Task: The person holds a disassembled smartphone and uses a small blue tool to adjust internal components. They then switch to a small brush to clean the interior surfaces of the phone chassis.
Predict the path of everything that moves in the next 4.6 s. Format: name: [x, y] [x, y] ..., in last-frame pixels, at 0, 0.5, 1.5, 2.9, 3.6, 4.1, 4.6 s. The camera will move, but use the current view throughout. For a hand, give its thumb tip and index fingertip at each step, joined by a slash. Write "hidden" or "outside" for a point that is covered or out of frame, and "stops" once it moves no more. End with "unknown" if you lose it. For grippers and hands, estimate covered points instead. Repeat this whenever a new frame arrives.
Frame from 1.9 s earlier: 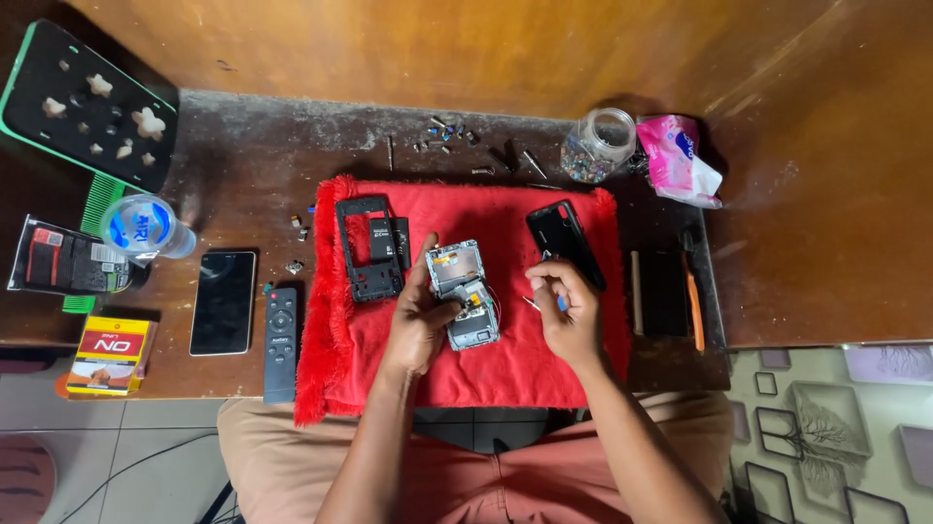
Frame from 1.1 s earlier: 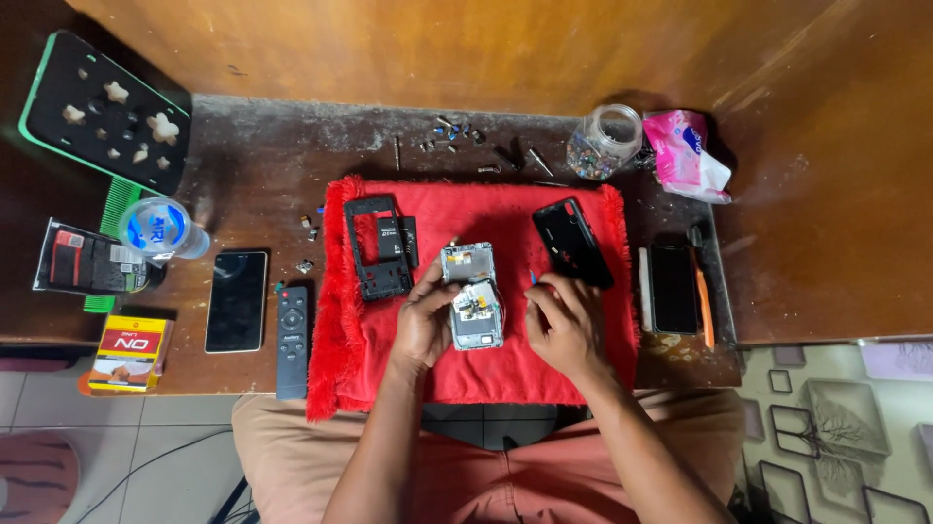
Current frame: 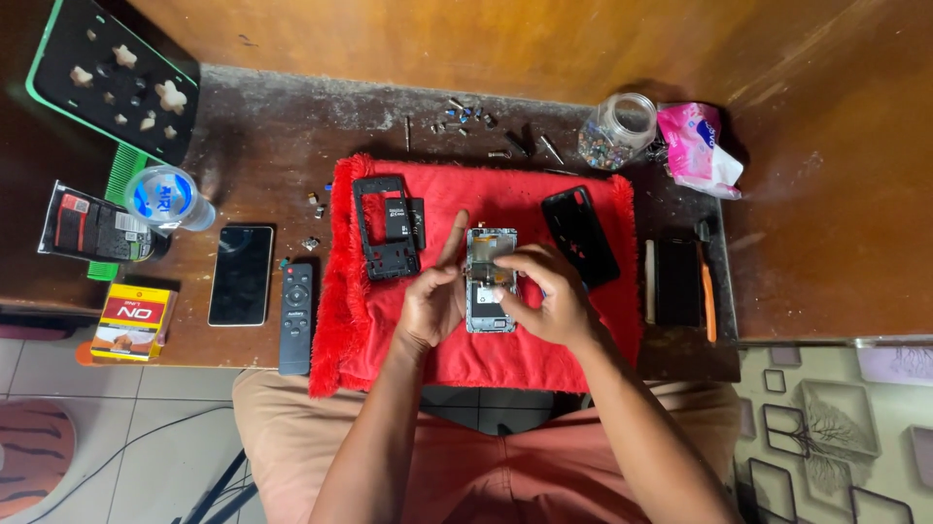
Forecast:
phone circuit board: [490, 271] [486, 258] [468, 254] [501, 250] [497, 246] stops
left hand: [459, 270]/[467, 211] [479, 268]/[480, 256] [466, 252]/[464, 244] [487, 281]/[475, 232] [472, 267]/[476, 251] [482, 280]/[474, 248] [483, 280]/[468, 238]
right hand: [493, 292]/[492, 262] [505, 251]/[494, 242] [508, 304]/[499, 279] [513, 252]/[517, 241] [516, 249]/[516, 229] [516, 247]/[521, 225] [488, 266]/[509, 229]

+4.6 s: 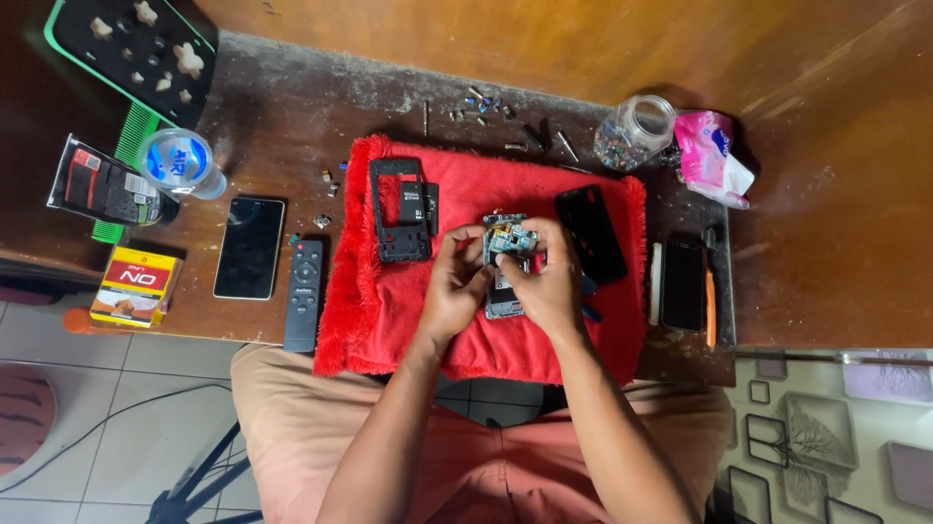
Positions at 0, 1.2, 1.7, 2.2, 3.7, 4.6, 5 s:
small blue pry tool: hidden hidden [542, 290] hidden hidden [558, 259] [500, 270]
left hand: [496, 273]/[485, 229] [500, 282]/[469, 202] [502, 285]/[472, 203] [501, 284]/[471, 201] [482, 266]/[462, 207] [478, 265]/[464, 218] [483, 260]/[473, 208]
right hand: [501, 259]/[525, 223] [487, 272]/[487, 236] [495, 256]/[486, 223] [493, 262]/[486, 223] [488, 258]/[488, 222] [553, 273]/[561, 265] [513, 277]/[503, 267]

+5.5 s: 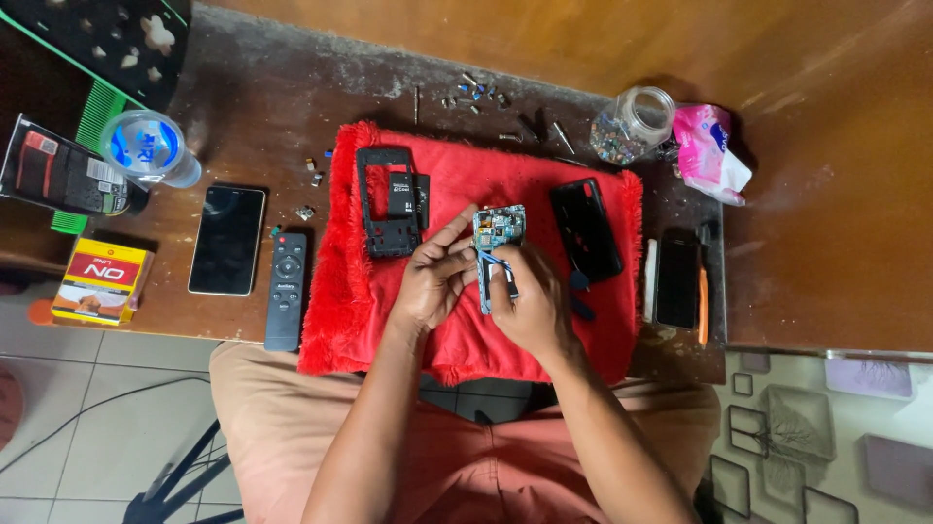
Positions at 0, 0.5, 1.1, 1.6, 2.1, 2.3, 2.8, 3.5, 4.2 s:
left hand: [478, 254]/[475, 204] [476, 260]/[478, 217] [486, 277]/[488, 219] [491, 273]/[487, 219] [496, 268]/[490, 214] [493, 267]/[488, 214] [492, 264]/[485, 218] [492, 276]/[492, 216] [486, 280]/[492, 215]
right hand: [495, 262]/[488, 253] [487, 261]/[487, 254] [491, 260]/[492, 255] [491, 260]/[489, 259] [491, 262]/[489, 267] [491, 262]/[490, 268] [514, 258]/[506, 253] [493, 267]/[504, 252] [497, 247]/[487, 237]

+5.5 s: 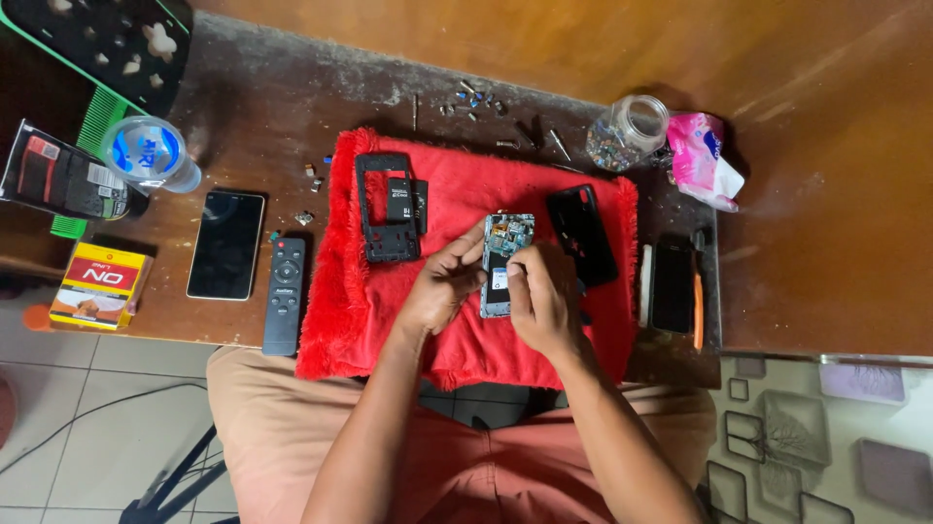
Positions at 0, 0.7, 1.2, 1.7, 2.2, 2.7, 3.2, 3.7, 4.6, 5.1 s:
left hand: [495, 281]/[491, 215] [485, 264]/[485, 219] [491, 283]/[486, 219] stops
right hand: [515, 266]/[509, 267] [499, 275]/[493, 271] [482, 322]/[516, 279] [499, 254]/[501, 249] [493, 248]/[502, 250] [486, 249]/[500, 254] [483, 252]/[498, 255] [491, 251]/[499, 255] [482, 253]/[497, 257] [480, 256]/[498, 260]

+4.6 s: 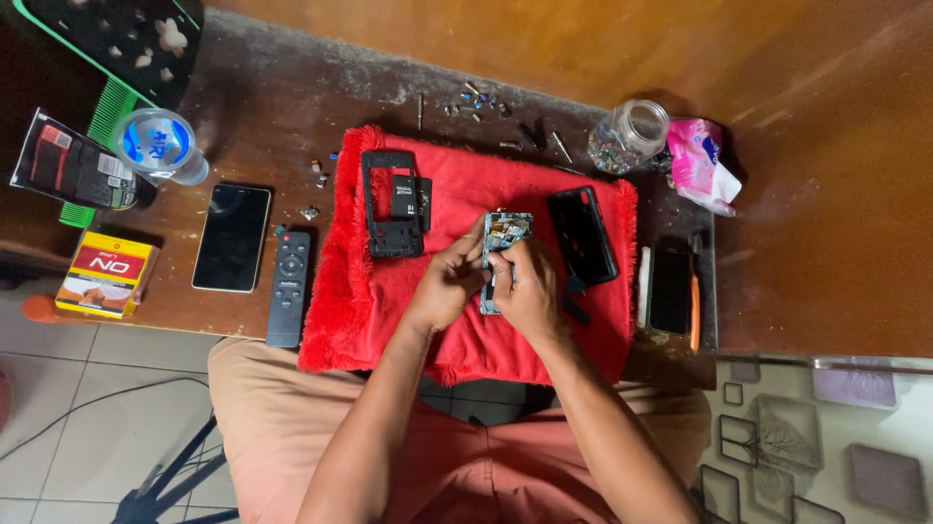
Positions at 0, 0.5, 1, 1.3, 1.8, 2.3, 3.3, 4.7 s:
left hand: [494, 277]/[488, 212] [493, 277]/[487, 211] [492, 279]/[487, 213] [494, 275]/[486, 210] [492, 276]/[485, 211] [495, 273]/[486, 210] [490, 273]/[485, 211] [483, 275]/[468, 231]

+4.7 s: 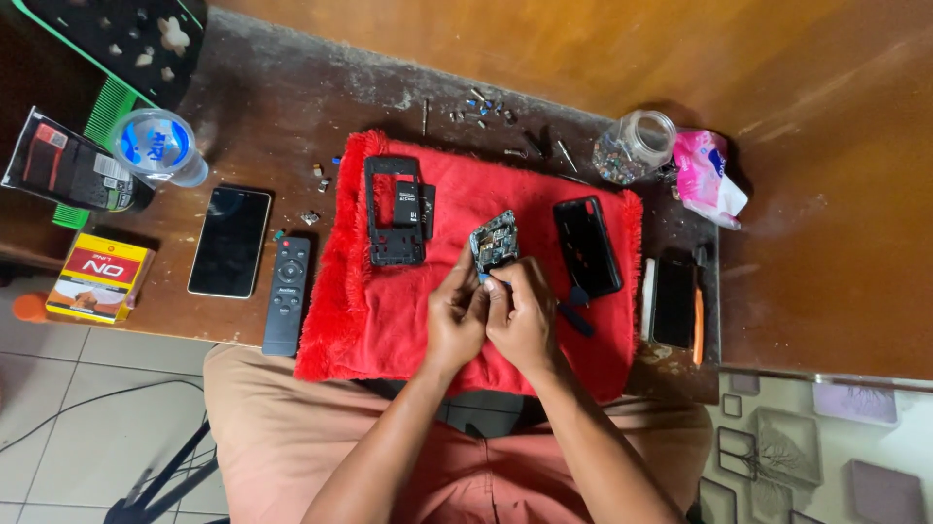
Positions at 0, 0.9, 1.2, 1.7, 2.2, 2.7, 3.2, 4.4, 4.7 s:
small blue pry tool: [485, 278] [524, 273] [493, 288] [488, 292] [494, 287] [489, 282] [490, 282] [508, 282] [507, 281]
left hand: [484, 289]/[469, 244] [486, 289]/[463, 238] [483, 287]/[460, 238] [489, 282]/[475, 240] [499, 283]/[484, 237] [505, 292]/[482, 242] [507, 293]/[482, 242] [502, 287]/[489, 242] [491, 279]/[481, 237]
right hand: [491, 275]/[490, 270] [498, 277]/[510, 264] [471, 281]/[488, 274] [484, 279]/[490, 279] [487, 273]/[495, 278] [485, 277]/[495, 277] [481, 280]/[494, 276] [488, 273]/[495, 267] [480, 274]/[495, 268]

